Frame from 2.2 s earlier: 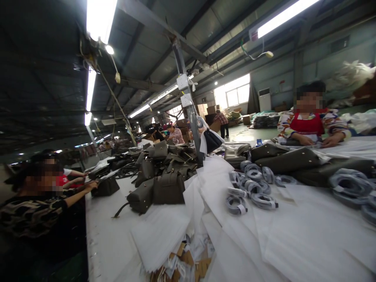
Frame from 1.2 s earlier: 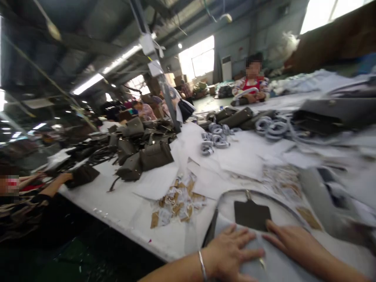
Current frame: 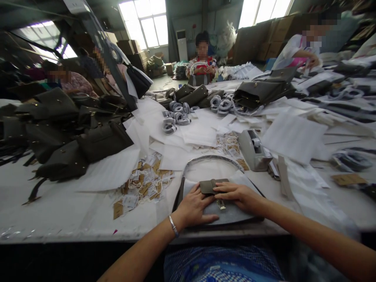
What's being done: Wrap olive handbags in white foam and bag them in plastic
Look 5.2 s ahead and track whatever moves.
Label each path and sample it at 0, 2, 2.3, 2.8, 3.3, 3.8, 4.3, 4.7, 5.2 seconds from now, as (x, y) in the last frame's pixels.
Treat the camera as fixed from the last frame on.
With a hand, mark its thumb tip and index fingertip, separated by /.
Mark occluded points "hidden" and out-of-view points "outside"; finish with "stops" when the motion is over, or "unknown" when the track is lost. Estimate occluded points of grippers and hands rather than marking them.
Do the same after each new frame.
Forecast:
folded white foam strip: hidden hidden hidden hidden hidden (207, 190) (211, 204) (212, 205) (220, 205)
left hand: (219, 219)/(220, 196) (220, 223)/(222, 219) unknown
right hand: (226, 199)/(215, 199) (218, 135)/(218, 134) unknown

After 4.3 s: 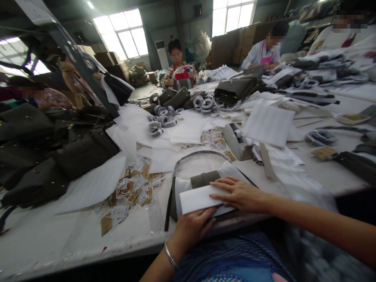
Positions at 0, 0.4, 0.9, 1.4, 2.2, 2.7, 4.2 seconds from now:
folded white foam strip: (203, 198) (204, 199) (211, 197) (210, 196) (211, 194) (216, 192) (213, 196)
rolled white foam tube: hidden hidden hidden hidden (242, 232) (236, 213) hidden
left hand: (213, 220)/(216, 209) (211, 222)/(218, 212) (222, 215)/(219, 195) (220, 214)/(220, 195) (212, 211)/(219, 195) (216, 217)/(219, 193) (213, 208)/(226, 196)
right hand: (225, 203)/(210, 196) (225, 203)/(211, 197) (268, 194)/(258, 191) (292, 224)/(295, 225) (281, 262)/(266, 244) (238, 214)/(229, 210) (254, 200)/(248, 189)

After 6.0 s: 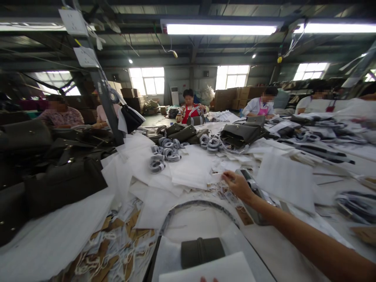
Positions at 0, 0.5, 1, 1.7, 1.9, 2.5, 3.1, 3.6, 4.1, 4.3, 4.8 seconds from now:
olive handbag in white foam wrap: hidden outside (190, 265) (194, 269) (196, 268) (194, 267) (204, 275) (204, 279) (205, 274) stops
folded white foam strip: hidden outside (178, 252) (183, 250) (186, 249) (189, 260) (202, 268) (205, 279) (203, 270) (207, 274) (207, 271)
rolled white foam tube: hidden hidden (204, 261) (212, 270) (211, 272) (228, 281) hidden hidden hidden hidden hidden
clear plastic strip: (220, 171) (261, 235) (261, 257) outside outside outside outside outside outside (246, 270) (230, 233)
right hand: (223, 175)/(221, 177) (260, 221)/(252, 211) unknown

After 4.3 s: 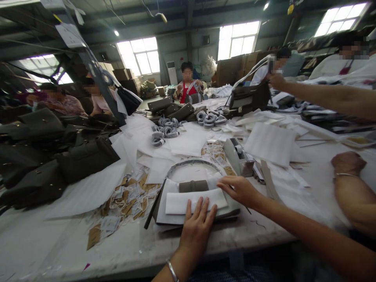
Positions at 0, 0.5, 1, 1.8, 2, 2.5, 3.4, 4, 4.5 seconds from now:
clear plastic strip: (222, 197) (218, 184) (218, 182) (216, 176) (216, 178) (214, 180) (227, 211) (228, 214) (225, 207)
left hand: (213, 220)/(216, 206) (214, 220)/(216, 206) (213, 218)/(216, 206) (215, 219)/(216, 206) (215, 220)/(216, 206) (215, 223)/(217, 206) (212, 221)/(218, 205) (211, 220)/(219, 205) (224, 222)/(221, 204)
right hand: (217, 186)/(215, 187) (208, 171)/(211, 167) (210, 171)/(213, 167) (207, 172)/(208, 168) (207, 169)/(209, 168) (206, 163)/(203, 162) (237, 224)/(225, 220) (248, 243)/(233, 237) (239, 231)/(229, 229)

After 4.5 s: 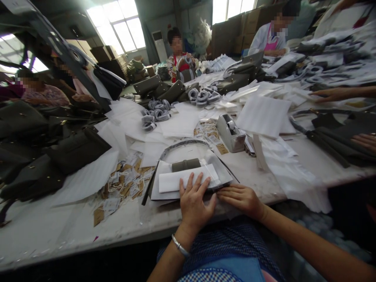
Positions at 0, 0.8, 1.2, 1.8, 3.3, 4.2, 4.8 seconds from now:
piece of clear tape: hidden hidden hidden hidden (234, 128) (243, 146) (227, 170)
right hand: (226, 199)/(218, 199) (235, 211)/(224, 208) (231, 215)/(220, 216) (228, 194)/(220, 194) (232, 124)/(233, 128) (240, 147)/(244, 150) (228, 172)/(230, 175)

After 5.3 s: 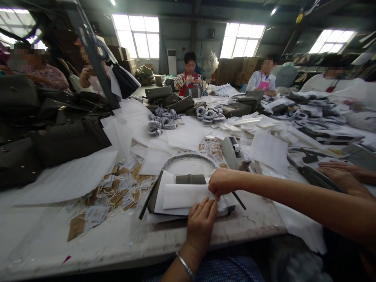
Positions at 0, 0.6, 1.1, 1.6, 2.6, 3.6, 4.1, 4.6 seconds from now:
olive handbag in white foam wrap: (190, 196) (190, 196) (192, 196) (193, 197) (199, 192) (193, 186) (191, 180) (189, 174)
folded white foam strip: (189, 196) (190, 196) (191, 196) (191, 196) (201, 189) (190, 187) (187, 180) (184, 174)
rolled white foam tube: hidden hidden hidden hidden hidden (202, 197) (200, 189) (198, 181)
clear plastic strip: (220, 201) (220, 200) (217, 192) (217, 197) (225, 185) (214, 178) (204, 175) (194, 172)
left hand: (214, 211)/(218, 204) (215, 211)/(220, 204) (216, 210)/(220, 204) (215, 211)/(220, 204) (186, 211)/(195, 198) (171, 211)/(176, 200) unknown
right hand: (217, 195)/(217, 196) (216, 199)/(214, 190) (205, 169)/(205, 167) (210, 194)/(203, 180) (231, 205)/(229, 201) (221, 181)/(214, 181) (206, 139)/(207, 135) (212, 154)/(213, 156)

